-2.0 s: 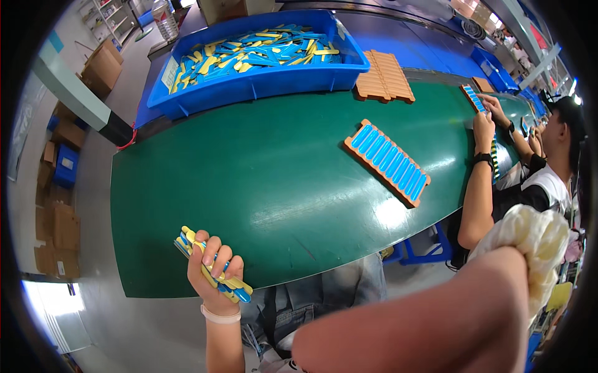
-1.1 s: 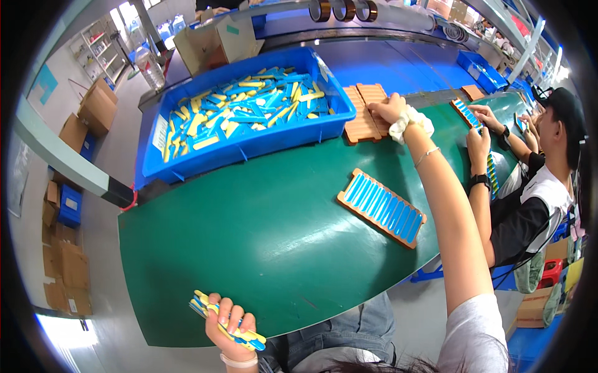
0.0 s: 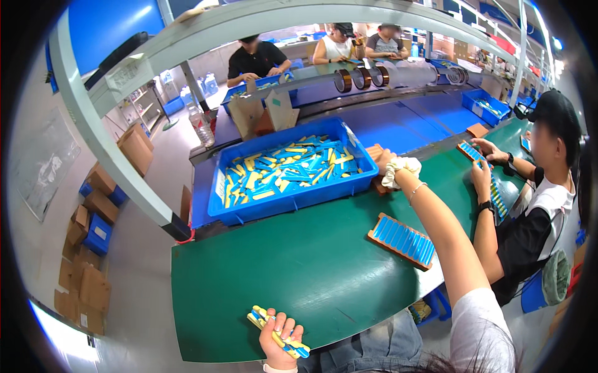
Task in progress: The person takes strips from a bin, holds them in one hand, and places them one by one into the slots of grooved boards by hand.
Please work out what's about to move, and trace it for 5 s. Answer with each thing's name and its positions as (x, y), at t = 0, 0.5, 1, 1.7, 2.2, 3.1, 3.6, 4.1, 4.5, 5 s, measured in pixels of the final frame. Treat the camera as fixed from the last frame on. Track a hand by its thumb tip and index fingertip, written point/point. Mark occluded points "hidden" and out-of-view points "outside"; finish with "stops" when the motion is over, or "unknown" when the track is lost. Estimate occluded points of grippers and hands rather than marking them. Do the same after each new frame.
bunch of blue and yellow strips: (278, 333) (282, 333) (278, 333) (277, 333) (273, 334) (276, 335) (275, 335) (277, 333) (294, 334) (298, 330)
brown grooved board: (379, 163) (413, 180) (341, 295) (328, 300) stops
brown grooved board: (378, 181) (410, 190) (336, 305) (334, 265) stops
blue and yellow strip: hidden hidden hidden hidden hidden hidden hidden (339, 322) (349, 296) (334, 312)
left hand: (268, 318)/(271, 314) (276, 317)/(277, 315) (271, 316)/(273, 314) (268, 316)/(270, 313) (259, 318)/(265, 315) (259, 318)/(264, 315) (259, 316)/(264, 314) (272, 324)/(277, 319) (318, 327)/(306, 323) (320, 323)/(309, 317)
right hand: (366, 167)/(387, 155) (407, 185)/(422, 176) (351, 315)/(345, 276) (324, 320)/(318, 308) (321, 355)/(308, 350) (373, 285)/(371, 277) (321, 357)/(306, 351) (347, 313)/(347, 308) (356, 289)/(355, 280) (344, 303)/(343, 297)

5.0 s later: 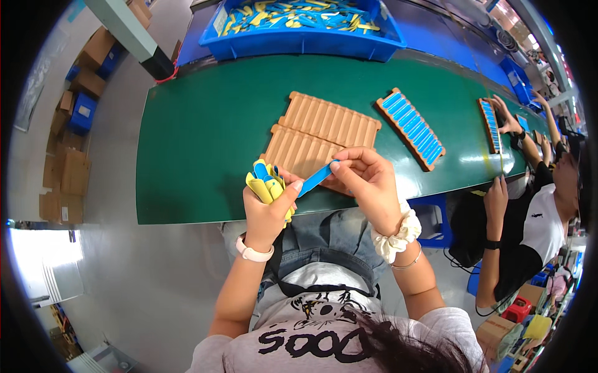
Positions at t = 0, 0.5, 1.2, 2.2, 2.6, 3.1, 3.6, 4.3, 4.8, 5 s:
bunch of blue and yellow strips: (270, 189) (267, 190) (276, 193) (283, 170) (285, 185) (298, 188) (259, 178) (271, 166) (282, 175) (284, 173)
blue and yellow strip: (318, 177) (346, 176) stops
blue and yellow strip: hidden (306, 182) (326, 190) (339, 160) (340, 169) (336, 170) (331, 170) stops
blue and yellow strip: hidden hidden hidden hidden hidden (315, 175) (329, 157) (326, 169) stops
blue and yellow strip: hidden hidden hidden hidden hidden hidden (297, 132) (310, 144) (319, 153) (327, 158)
left hand: (298, 185)/(287, 175) (293, 185)/(280, 176) (310, 188)/(298, 181) (312, 166)/(299, 158) (314, 185)/(304, 175) (322, 190)/(316, 186) (281, 159)/(280, 159) (287, 146)/(288, 148) (306, 162)/(300, 158) (303, 156)/(301, 154)
right hand: (335, 165)/(334, 159) (358, 161)/(359, 154) (321, 195)/(324, 191) (340, 165)/(339, 152) (347, 160)/(346, 146) (328, 166)/(328, 166) (345, 142)/(346, 138) (318, 138)/(305, 132) (320, 152)/(309, 138) (326, 144)/(317, 136)

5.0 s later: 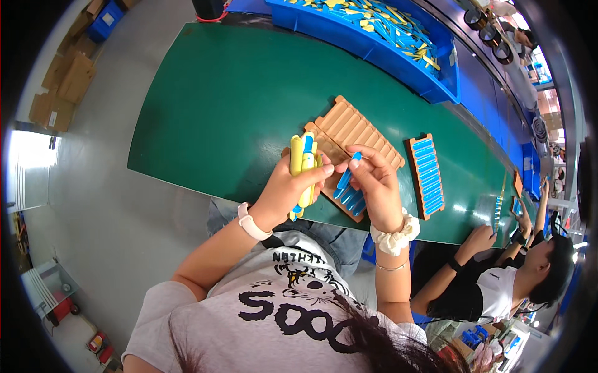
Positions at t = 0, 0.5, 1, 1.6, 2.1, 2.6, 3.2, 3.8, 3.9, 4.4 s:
bunch of blue and yellow strips: (303, 173) (297, 176) (308, 191) (275, 184) (278, 188) (277, 186) (249, 173) (255, 170) (262, 172) (256, 181)
blue and yellow strip: hidden hidden (334, 174) (346, 166) (332, 168) (310, 226) (341, 190) (329, 176) stops
blue and yellow strip: hidden hidden hidden hidden hidden (319, 191) (286, 165) (296, 164) (305, 169) (329, 171)
left hand: (328, 166)/(325, 161) (321, 170)/(319, 164) (339, 197)/(337, 184) (299, 172)/(304, 166) (306, 183)/(304, 172) (306, 182)/(300, 175) (271, 156)/(269, 153) (280, 152)/(278, 153) (288, 156)/(285, 157) (277, 162)/(276, 164)
right hand: (353, 163)/(346, 150) (347, 171)/(356, 157) (352, 163)/(346, 158) (361, 162)/(360, 157) (351, 158)/(348, 152) (323, 226)/(317, 209) (346, 199)/(335, 173) (329, 176)/(339, 156) (320, 184)/(323, 165) (337, 151)/(344, 137)

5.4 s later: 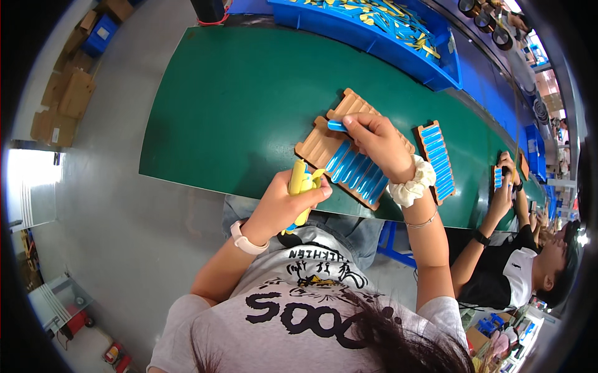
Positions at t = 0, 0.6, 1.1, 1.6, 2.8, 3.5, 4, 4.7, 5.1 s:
bunch of blue and yellow strips: (302, 191) (289, 193) (291, 194) (268, 186) (259, 182) (259, 175) stops
blue and yellow strip: (338, 126) (329, 153) stops
blue and yellow strip: hidden hidden (301, 168) (301, 170) (282, 161) (332, 126) (315, 146) (322, 141) (322, 141)
left hand: (329, 190)/(323, 189) (316, 187)/(310, 188) (318, 197)/(312, 194) (290, 171)/(295, 174) (281, 169)/(275, 162) (282, 157)/(280, 152) (285, 163)/(279, 163) (277, 154)/(280, 155) (279, 157)/(281, 157)
right hand: (346, 123)/(337, 131) (330, 149)/(333, 126) (308, 169)/(304, 159) (323, 196)/(316, 186) (300, 167)/(300, 150) (338, 125)/(332, 118) (321, 139)/(319, 127) (330, 120)/(332, 114) (331, 136)/(337, 116)

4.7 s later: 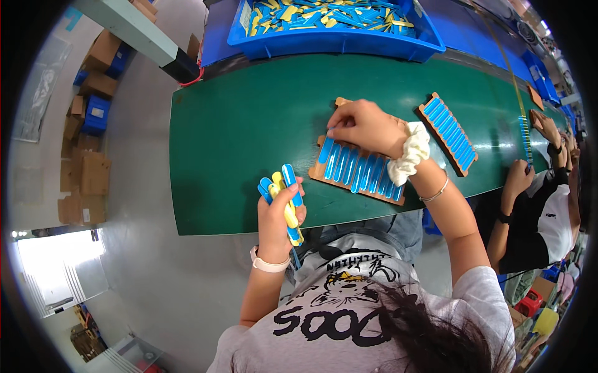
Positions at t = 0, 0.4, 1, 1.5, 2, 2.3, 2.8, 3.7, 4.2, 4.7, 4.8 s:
bunch of blue and yellow strips: (285, 205) (288, 204) (303, 207) (339, 227) (338, 195) (341, 189) (317, 196) (312, 195) (316, 195) (304, 195) (304, 196)
blue and yellow strip: hidden hidden (323, 188) (414, 143) (409, 145) (417, 148) stops
blue and yellow strip: hidden hidden hidden hidden hidden (372, 211) (420, 120) (410, 145) stops
blue and yellow strip: hidden hidden hidden hidden hidden hidden hidden hidden (346, 227) (402, 124) (399, 127)
left hand: (295, 185)/(299, 183) (297, 186)/(300, 184) (325, 192)/(317, 193) (354, 205)/(353, 209) (330, 158)/(337, 165) (327, 144)/(333, 153) (307, 156)/(314, 163) (298, 154)/(306, 163) (298, 156)/(304, 165) (290, 159)/(297, 167) unknown
right hand: (333, 133)/(333, 127) (340, 148)/(338, 127) (355, 164)/(357, 135) (411, 133)/(407, 131) (409, 155)/(410, 137) (373, 227)/(373, 215) (425, 118)/(414, 117) (364, 211)/(365, 187) (350, 231)/(349, 226) (403, 141)/(405, 137) (400, 145)/(401, 141)

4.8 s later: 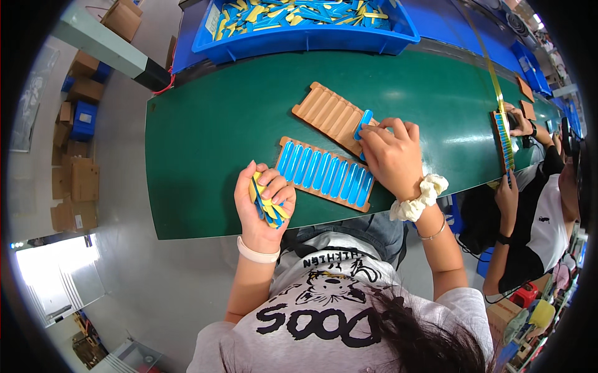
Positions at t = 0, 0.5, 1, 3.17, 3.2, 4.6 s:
bunch of blue and yellow strips: (266, 200) (265, 205) (282, 201) (271, 198) (275, 197) (282, 200)
blue and yellow strip: hidden hidden (348, 195) (363, 139) (363, 139) hidden
blue and yellow strip: hidden hidden hidden (335, 176) (339, 166) (351, 127)
right hand: (369, 143)/(369, 140) (369, 161)/(370, 145) (338, 208)/(335, 190) (340, 200)/(346, 193) (345, 188)/(355, 180) (344, 128)/(345, 99)

